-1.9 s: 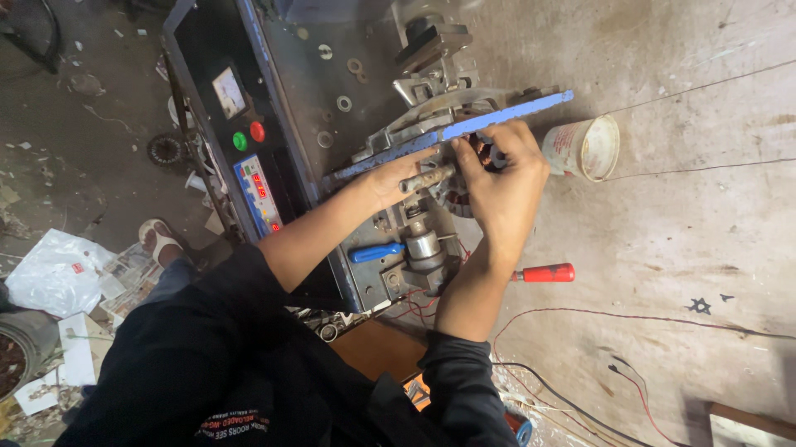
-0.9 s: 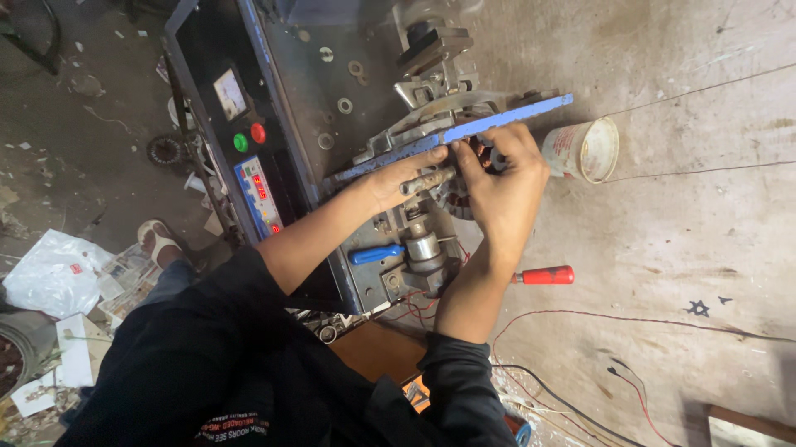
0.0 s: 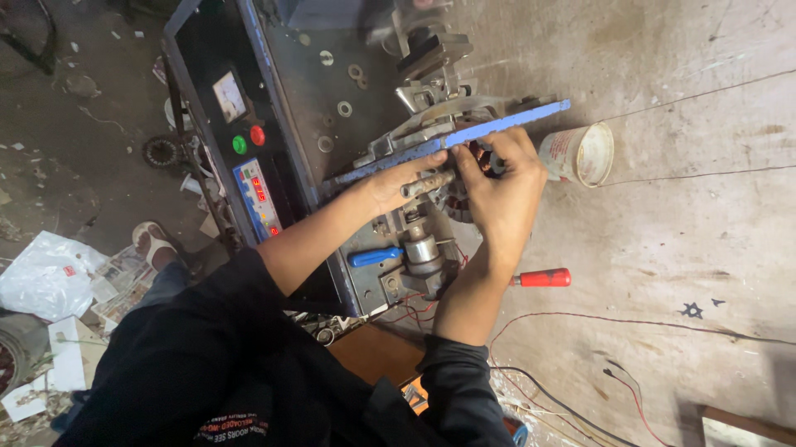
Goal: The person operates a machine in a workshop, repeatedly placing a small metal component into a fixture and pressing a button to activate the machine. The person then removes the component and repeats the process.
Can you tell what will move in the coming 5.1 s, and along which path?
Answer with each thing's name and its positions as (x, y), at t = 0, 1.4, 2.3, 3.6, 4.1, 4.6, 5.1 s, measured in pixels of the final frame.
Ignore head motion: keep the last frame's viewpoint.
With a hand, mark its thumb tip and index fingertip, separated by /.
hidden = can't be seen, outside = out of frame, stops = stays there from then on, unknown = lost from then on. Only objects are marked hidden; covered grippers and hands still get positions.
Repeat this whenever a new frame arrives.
round motor stator with copper windings: (470, 178) (480, 174) (477, 177) (467, 172) (462, 162) (471, 172) (456, 189)
left hand: (439, 156)/(449, 144) outside outside (339, 9)/(354, 34) (444, 191)/(427, 121) (454, 194)/(445, 144) (436, 214)/(446, 176)
right hand: (460, 148)/(474, 132) (471, 150)/(480, 121) (468, 154)/(477, 126) (465, 139)/(483, 117) (465, 135)/(481, 112) (472, 164)/(501, 130) (451, 188)/(466, 169)

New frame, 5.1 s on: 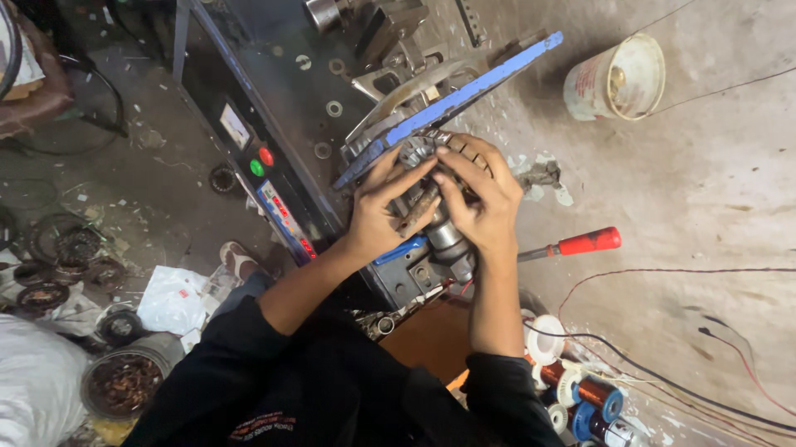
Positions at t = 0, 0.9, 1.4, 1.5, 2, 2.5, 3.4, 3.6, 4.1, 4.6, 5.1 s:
round motor stator with copper windings: (444, 174) (467, 171) (458, 166) (456, 161) (463, 159) (456, 166) (446, 169) (458, 162) stops
left hand: (432, 203)/(430, 162) (429, 150)/(451, 144) (426, 140)/(448, 133) (423, 137)/(446, 129) (437, 127)/(456, 116) (286, 223)/(268, 203) (367, 231)/(384, 209) (416, 163)/(431, 138) (439, 145)/(454, 130) stops
right hand: (439, 174)/(445, 151) (469, 163)/(478, 146) (449, 147)/(455, 134) (454, 143)/(461, 129) (442, 141)/(448, 127) (452, 138)/(460, 126) (437, 135)/(448, 118) (434, 139)/(446, 117) (429, 145)/(437, 124) (431, 149)/(441, 122) (435, 143)/(446, 119)

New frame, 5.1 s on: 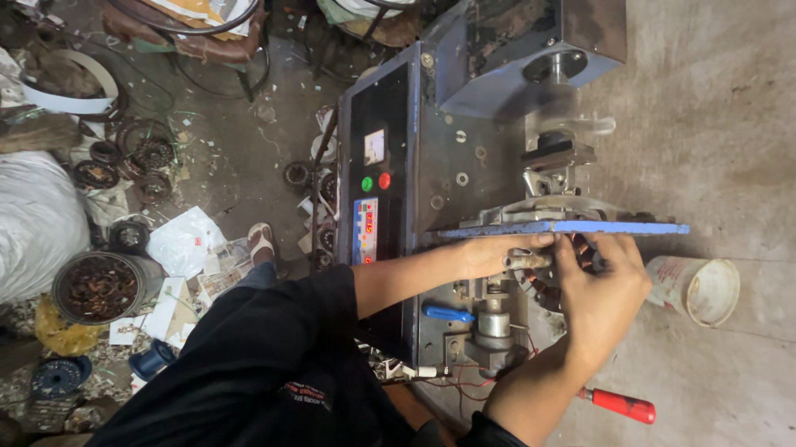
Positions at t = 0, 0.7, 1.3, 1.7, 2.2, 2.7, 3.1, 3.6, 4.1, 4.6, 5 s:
round motor stator with copper windings: (558, 266) (560, 275) (561, 273) (559, 272) (563, 268) (565, 273) (562, 282) (561, 277) stops
right hand: (564, 237)/(585, 225) (577, 248)/(596, 234) (567, 245)/(587, 233) (565, 244)/(585, 235) (568, 247)/(588, 234) (568, 240)/(587, 226) (577, 247)/(595, 230) (564, 247)/(581, 235) stops

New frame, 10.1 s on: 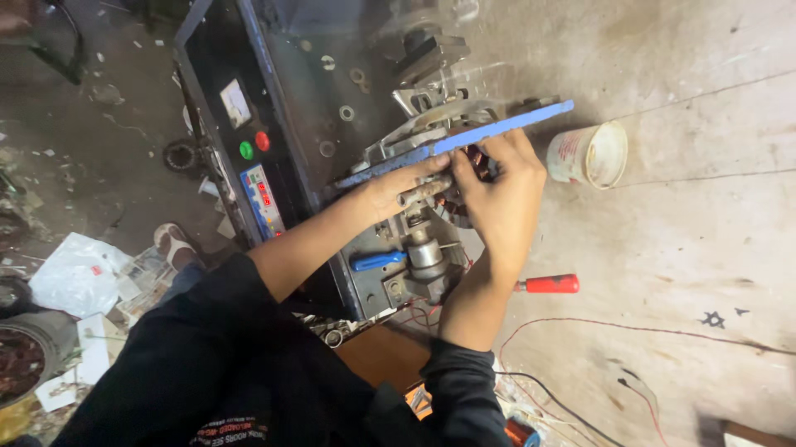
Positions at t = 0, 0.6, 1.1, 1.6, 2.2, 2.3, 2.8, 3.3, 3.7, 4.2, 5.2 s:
round motor stator with copper windings: (465, 184) (464, 187) (470, 190) (466, 189) (458, 192) (459, 187) (458, 186) (462, 191) (453, 185) (461, 196) (451, 208)
metal winding spindle with flyer arm: outside outside outside (405, 1) (422, 4) outside outside (410, 0) (410, 0) (410, 0) hidden
left hand: (438, 165)/(447, 152) (409, 219)/(418, 221) outside outside outside outside (361, 86)/(348, 18) (373, 199)/(381, 185) (439, 202)/(423, 149) (451, 212)/(439, 165) (432, 219)/(436, 183)
right hand: (459, 154)/(469, 134) (454, 155)/(463, 130) (463, 161)/(466, 135) (461, 159)/(467, 133) (455, 161)/(466, 137) (457, 160)/(469, 134) (457, 161)/(465, 136) (458, 162)/(469, 135) (455, 163)/(464, 133) (465, 177)/(485, 148) (442, 205)/(492, 184)

